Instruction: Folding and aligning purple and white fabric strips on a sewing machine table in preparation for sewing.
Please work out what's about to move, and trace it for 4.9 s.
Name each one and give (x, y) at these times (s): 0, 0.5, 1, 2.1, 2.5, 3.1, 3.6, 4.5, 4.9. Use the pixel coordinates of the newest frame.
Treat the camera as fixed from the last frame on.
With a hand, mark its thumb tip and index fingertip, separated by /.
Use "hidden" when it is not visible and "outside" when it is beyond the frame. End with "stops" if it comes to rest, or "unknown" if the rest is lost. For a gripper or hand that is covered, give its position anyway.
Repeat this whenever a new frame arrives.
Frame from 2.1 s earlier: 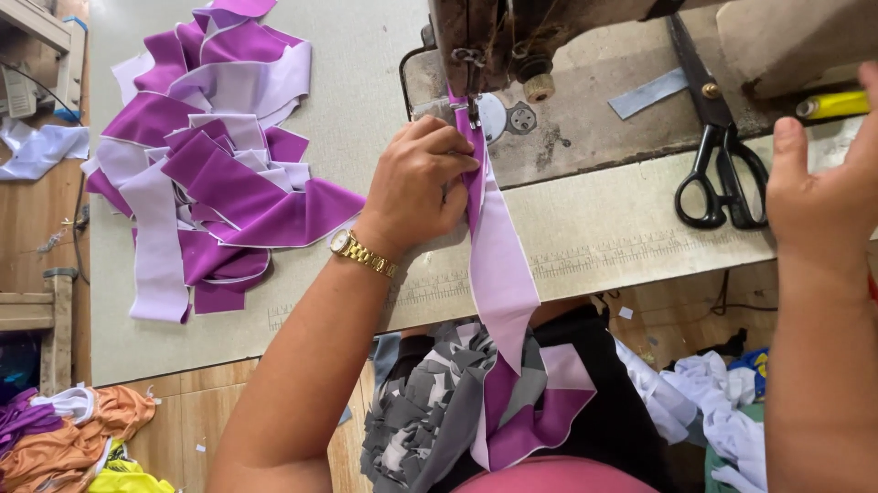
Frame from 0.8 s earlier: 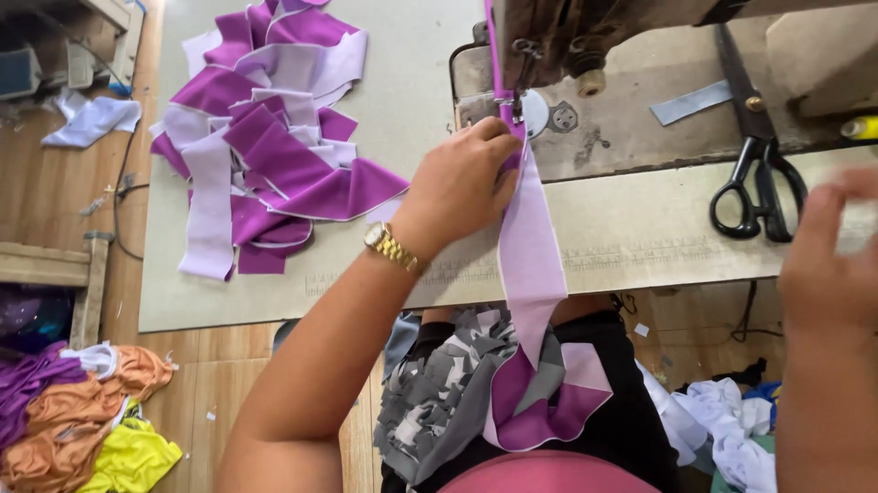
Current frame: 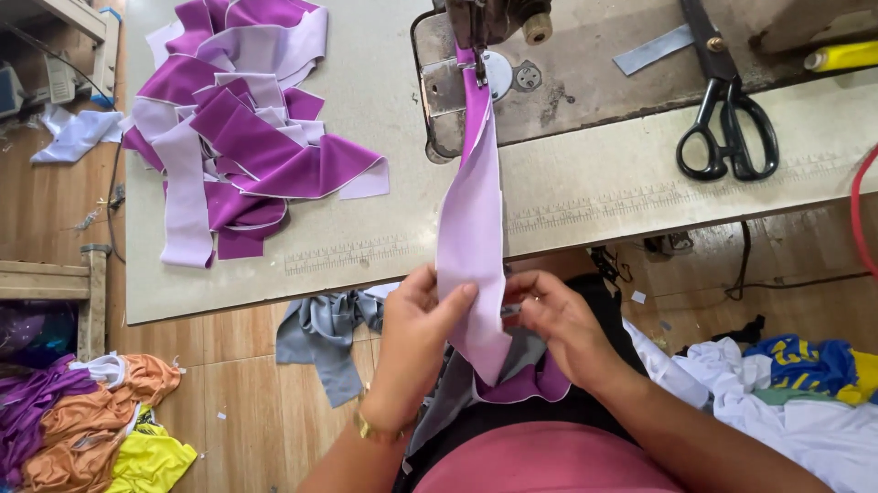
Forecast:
purple and white fabric strip: (472, 253) (490, 247) (508, 254) (491, 206) (490, 198) (482, 185) (474, 181) (485, 185) (487, 177)
left hand: (477, 289)/(471, 275) (508, 347)/(481, 374) (477, 280)/(474, 273) (493, 266)/(502, 255) (449, 194)/(479, 142) (450, 168)/(474, 130) (466, 146)/(478, 121) (482, 157)/(482, 151) (459, 159)/(482, 133)
right hand: (524, 303)/(508, 288) (501, 309)/(496, 293) (510, 306)/(506, 309) (504, 242)/(493, 233) (501, 247)/(487, 240) (495, 232)/(477, 232) (482, 225)/(462, 223) (497, 236)/(482, 234) (495, 215)/(483, 218)

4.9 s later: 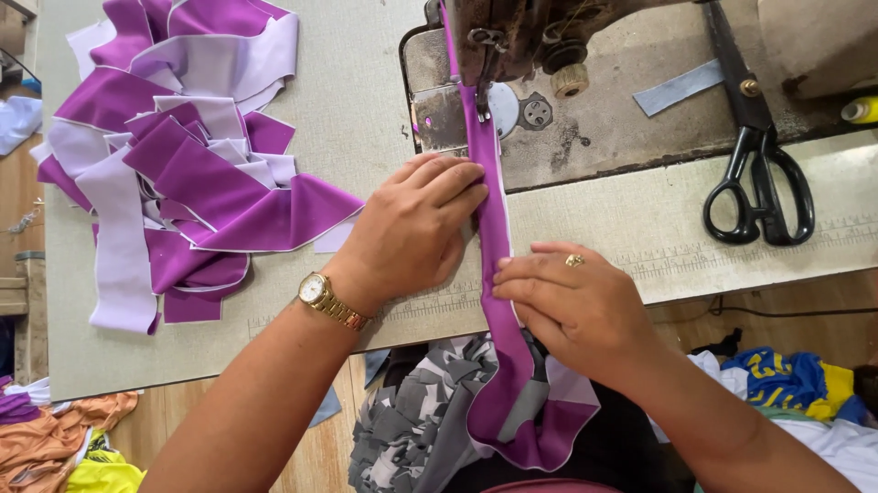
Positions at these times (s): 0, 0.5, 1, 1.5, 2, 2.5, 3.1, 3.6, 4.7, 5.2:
purple and white fabric strip: (495, 246) (490, 248) (495, 257) (469, 279) (484, 286) (491, 270) (500, 250) (498, 245) (495, 230) (488, 222)
left hand: (462, 224)/(489, 193) (468, 221)/(483, 196) (484, 262)/(461, 270) (452, 314)/(429, 300) (479, 371)/(445, 360) (452, 269)/(458, 253) (476, 258)/(489, 237) (473, 222)/(485, 192) (458, 60)/(453, 62) unknown
right hand: (505, 293)/(491, 295) (505, 255)/(486, 254) (505, 275)/(494, 259) (547, 329)/(543, 301) (507, 329)/(501, 309) (500, 343)/(485, 334) (518, 333)/(497, 331) (509, 264)/(489, 265) (497, 216)/(480, 217) (495, 213)/(479, 217)

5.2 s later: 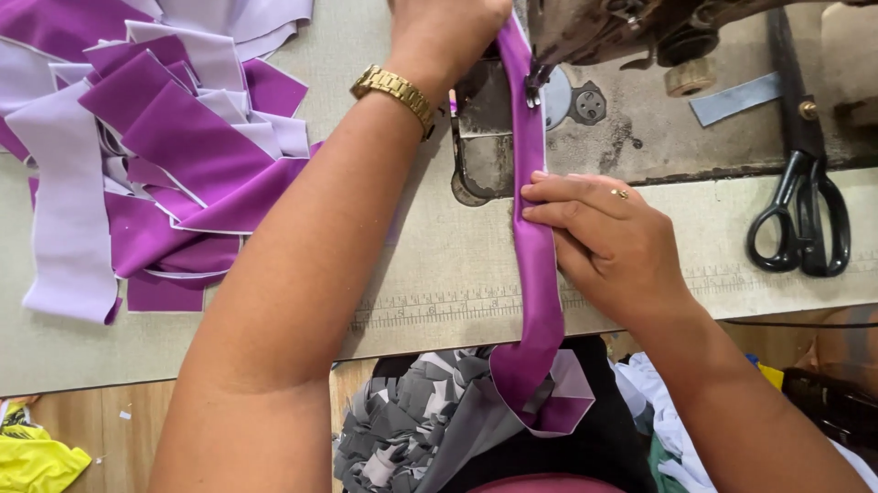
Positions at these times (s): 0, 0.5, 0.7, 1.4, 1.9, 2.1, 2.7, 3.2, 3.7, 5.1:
purple and white fabric strip: (534, 226) (534, 239) (539, 252) (523, 274) (546, 276) (557, 269) (550, 255) (541, 237) (538, 225) (535, 205)
right hand: (541, 217)/(525, 220) (547, 248)/(528, 234) (546, 317)/(541, 304) (572, 343)/(584, 316) (566, 382)/(542, 364) (554, 370)/(542, 363) (559, 379)/(537, 375) (554, 342)/(533, 348) (543, 247)/(529, 244) (546, 258)/(523, 245)

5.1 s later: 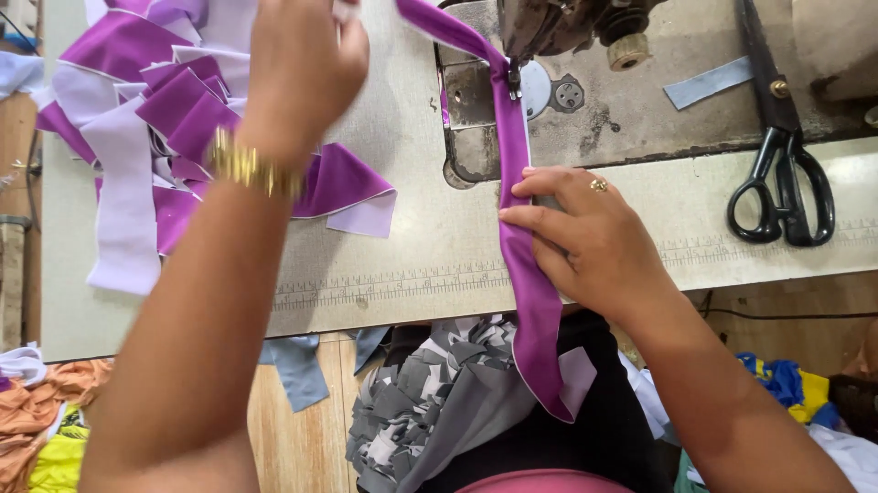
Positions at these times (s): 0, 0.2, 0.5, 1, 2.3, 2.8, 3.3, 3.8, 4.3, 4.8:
purple and white fabric strip: (514, 185) (519, 203) (517, 213) (508, 234) (526, 197) (524, 190) (519, 184) (528, 205) (526, 222) (522, 221)
left hand: (351, 38)/(365, 31) (497, 367)/(482, 371) (543, 370)/(535, 337) (497, 353)/(546, 376) (511, 261)/(525, 237) (508, 235)/(520, 211) (496, 167)/(513, 133) (527, 286)/(518, 289) (513, 313)/(502, 286) (525, 344)/(527, 339)
right hand: (528, 233)/(505, 221) (532, 266)/(515, 254) (532, 268)/(520, 254) (566, 259)/(572, 231) (543, 328)/(523, 328) (536, 284)/(521, 284) (527, 212)/(512, 207) (583, 275)/(574, 257) (537, 378)/(562, 349) (517, 427)/(515, 414)

